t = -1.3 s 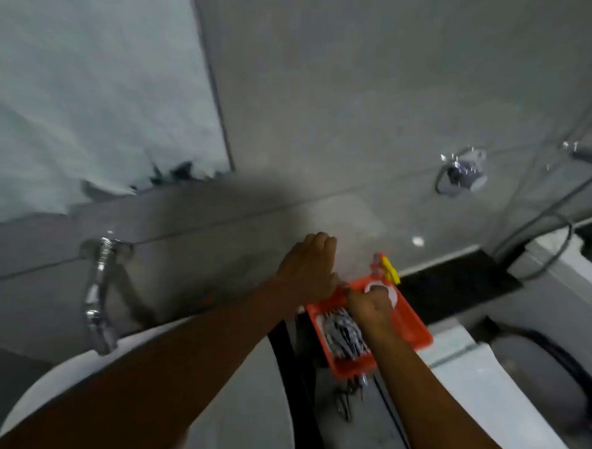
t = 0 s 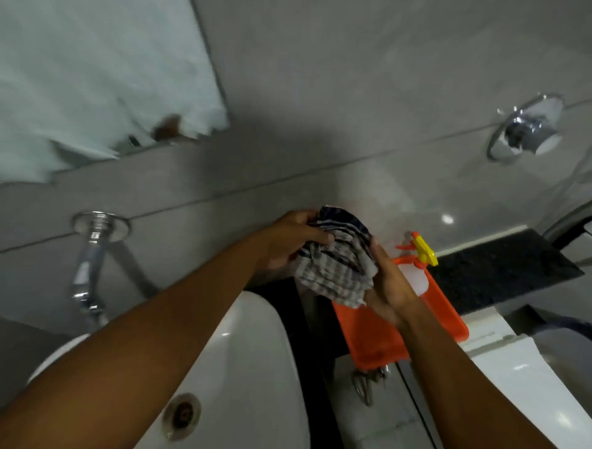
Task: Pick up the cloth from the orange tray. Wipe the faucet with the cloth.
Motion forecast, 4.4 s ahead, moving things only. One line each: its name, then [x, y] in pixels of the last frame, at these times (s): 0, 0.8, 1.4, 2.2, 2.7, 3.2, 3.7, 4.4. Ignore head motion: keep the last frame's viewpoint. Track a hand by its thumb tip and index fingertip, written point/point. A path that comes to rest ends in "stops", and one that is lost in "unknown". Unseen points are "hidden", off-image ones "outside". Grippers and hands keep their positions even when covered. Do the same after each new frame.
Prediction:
black and white checked cloth: [337, 257] [31, 251] [87, 247] [110, 266] [80, 346] [92, 351] [103, 307] [98, 297]
left hand: [331, 244]/[338, 231] [33, 224]/[29, 232] [115, 225]/[120, 233] [121, 241]/[123, 250] [114, 321]/[102, 295] [119, 335]/[141, 312] [121, 280]/[112, 276] [117, 259]/[123, 266]
right hand: [369, 238]/[343, 242] [84, 227]/[118, 220] [192, 210]/[173, 170] [190, 217]/[170, 171] [197, 221]/[170, 170] [195, 222]/[171, 174] [191, 220]/[173, 172] [197, 226]/[168, 174]

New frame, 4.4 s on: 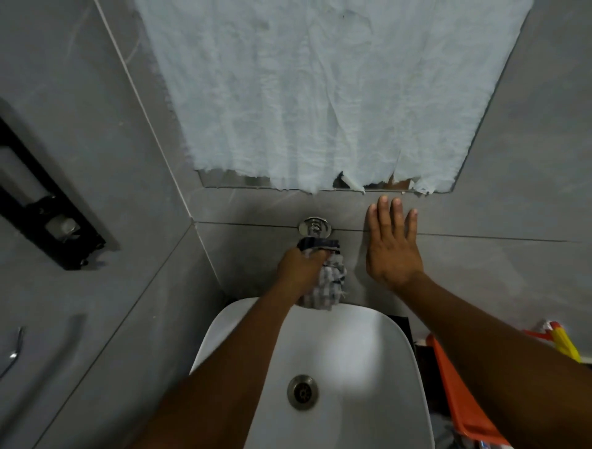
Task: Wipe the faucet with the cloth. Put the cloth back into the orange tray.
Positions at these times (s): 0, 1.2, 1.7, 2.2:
black and white checked cloth: [325, 275] [392, 365] [495, 385] [482, 382]
left hand: [324, 253]/[319, 259] [385, 345]/[391, 343] [493, 363]/[490, 346] [477, 384]/[473, 360]
right hand: [374, 248]/[376, 206] [400, 360]/[398, 351] [507, 408]/[504, 399] [485, 372]/[482, 366]

